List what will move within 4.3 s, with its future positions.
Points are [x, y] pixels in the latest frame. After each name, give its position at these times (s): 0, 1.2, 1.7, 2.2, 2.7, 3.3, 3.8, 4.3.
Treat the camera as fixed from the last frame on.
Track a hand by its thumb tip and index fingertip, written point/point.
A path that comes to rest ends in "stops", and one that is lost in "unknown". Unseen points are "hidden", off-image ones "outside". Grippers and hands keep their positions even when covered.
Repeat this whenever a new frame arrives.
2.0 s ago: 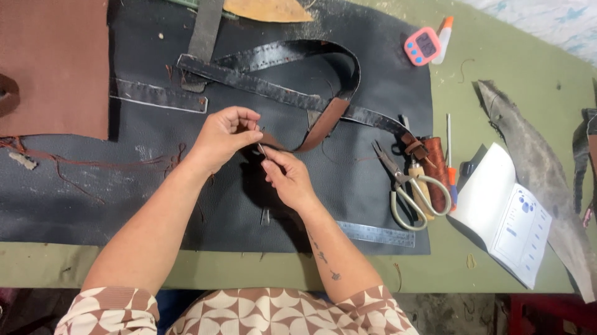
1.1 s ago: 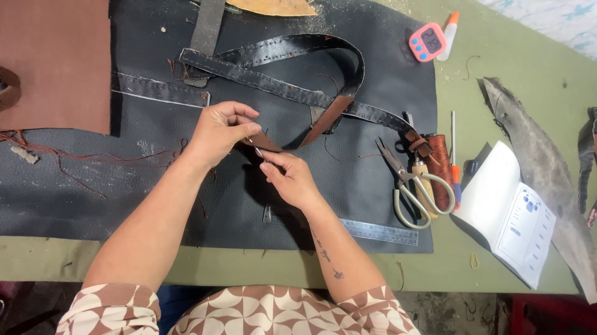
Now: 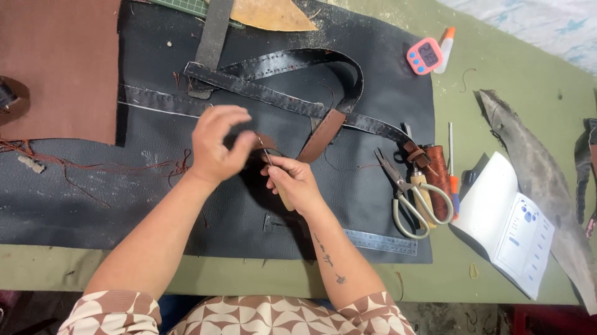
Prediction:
brown leather strip: [302, 160] [301, 158] [300, 150] [297, 149] [292, 149] [289, 147] [305, 147] [307, 142]
left hand: [255, 133]/[251, 117] [266, 139]/[263, 138] [257, 132]/[257, 137] [250, 128]/[251, 132] [247, 127]/[248, 132] [249, 127]/[249, 131] [261, 140]/[263, 140] [263, 145]/[262, 147]

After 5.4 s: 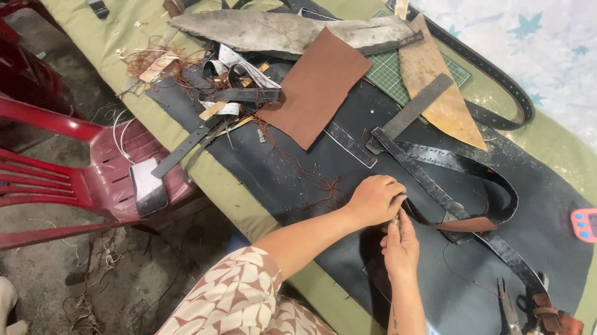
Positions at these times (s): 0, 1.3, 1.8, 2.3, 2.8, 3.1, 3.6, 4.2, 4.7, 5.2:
brown leather strip: [437, 225] [430, 224] [435, 226] [436, 228] [422, 222] [420, 226] [419, 230] stops
left hand: [403, 196]/[402, 195] [401, 195]/[402, 200] [408, 204]/[415, 200] [394, 204]/[400, 202] [386, 182]/[388, 181] [393, 182]/[394, 184] [369, 157]/[369, 154] [391, 201]/[394, 202] [396, 190]/[397, 198] [396, 198]/[394, 203]
right hand: [393, 226]/[400, 208] [396, 225]/[402, 217] [399, 223]/[396, 216] [403, 223]/[400, 213] [392, 224]/[389, 214] [389, 224]/[387, 214] [392, 225]/[390, 216] [393, 226]/[391, 215] [389, 232]/[392, 215] [383, 233]/[385, 216]

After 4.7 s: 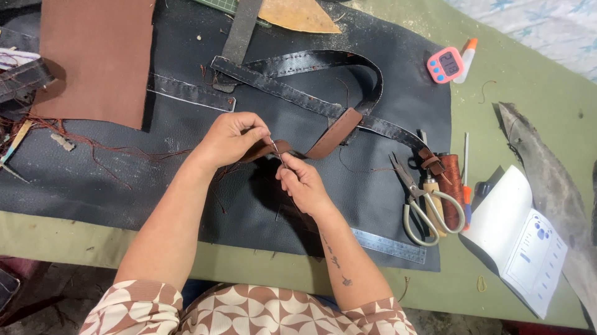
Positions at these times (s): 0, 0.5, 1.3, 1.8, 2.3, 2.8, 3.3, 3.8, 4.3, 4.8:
brown leather strip: [310, 155] [309, 157] [322, 156] [323, 151] [320, 144] [317, 142] [290, 99] [314, 117] [309, 120] [307, 119]
wooden-handled awl: [285, 167] [283, 172] [292, 165] [292, 164] [292, 165] [293, 163] [286, 186] [311, 163] [313, 163] [322, 200]
left hand: [266, 128]/[271, 136] [270, 137]/[271, 143] [283, 151]/[291, 126] [287, 142]/[288, 145] [283, 139]/[288, 147] [275, 131]/[279, 135] [257, 113]/[262, 117] [284, 140]/[287, 141] [280, 143]/[284, 147] [277, 130]/[281, 135]
right hand: [285, 171]/[279, 152] [279, 175]/[273, 157] [288, 166]/[284, 148] [287, 166]/[284, 150] [285, 167]/[287, 148] [285, 164]/[285, 144] [279, 174]/[274, 159] [290, 157]/[301, 141] [297, 155]/[295, 157] [307, 178]/[301, 180]

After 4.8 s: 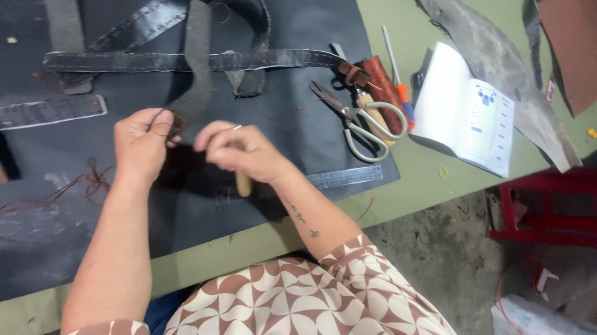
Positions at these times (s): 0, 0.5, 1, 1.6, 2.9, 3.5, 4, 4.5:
brown leather strip: [198, 86] [209, 93] [213, 95] [217, 92] [209, 93] [205, 98] [183, 85] [181, 95]
wooden-handled awl: [242, 169] [237, 161] [236, 159] [241, 161] [243, 179] [271, 136] [260, 177] [288, 170]
left hand: [169, 113]/[178, 116] [191, 128]/[194, 122] [193, 125]/[200, 122] [188, 122]/[197, 119] [165, 117]/[174, 117] [168, 119]/[170, 118] [144, 114]/[148, 113] [150, 115]/[150, 104]
right hand: [211, 154]/[209, 159] [201, 142]/[206, 139] [216, 141]/[220, 142] [213, 150]/[219, 137] [218, 168]/[219, 164] [272, 72]/[276, 58] [231, 142]/[240, 117] [276, 155]/[278, 143]

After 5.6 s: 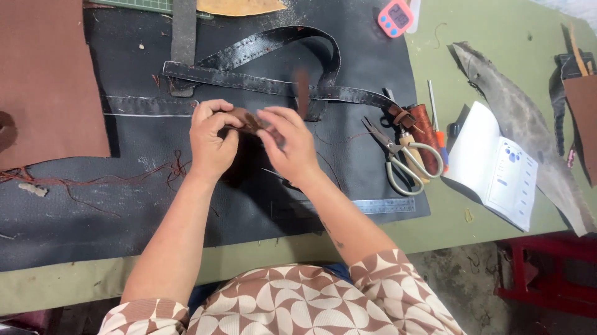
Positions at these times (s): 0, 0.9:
left hand: [232, 126]/[238, 126] [227, 123]/[223, 123]
right hand: [261, 132]/[259, 115] [304, 139]/[308, 147]

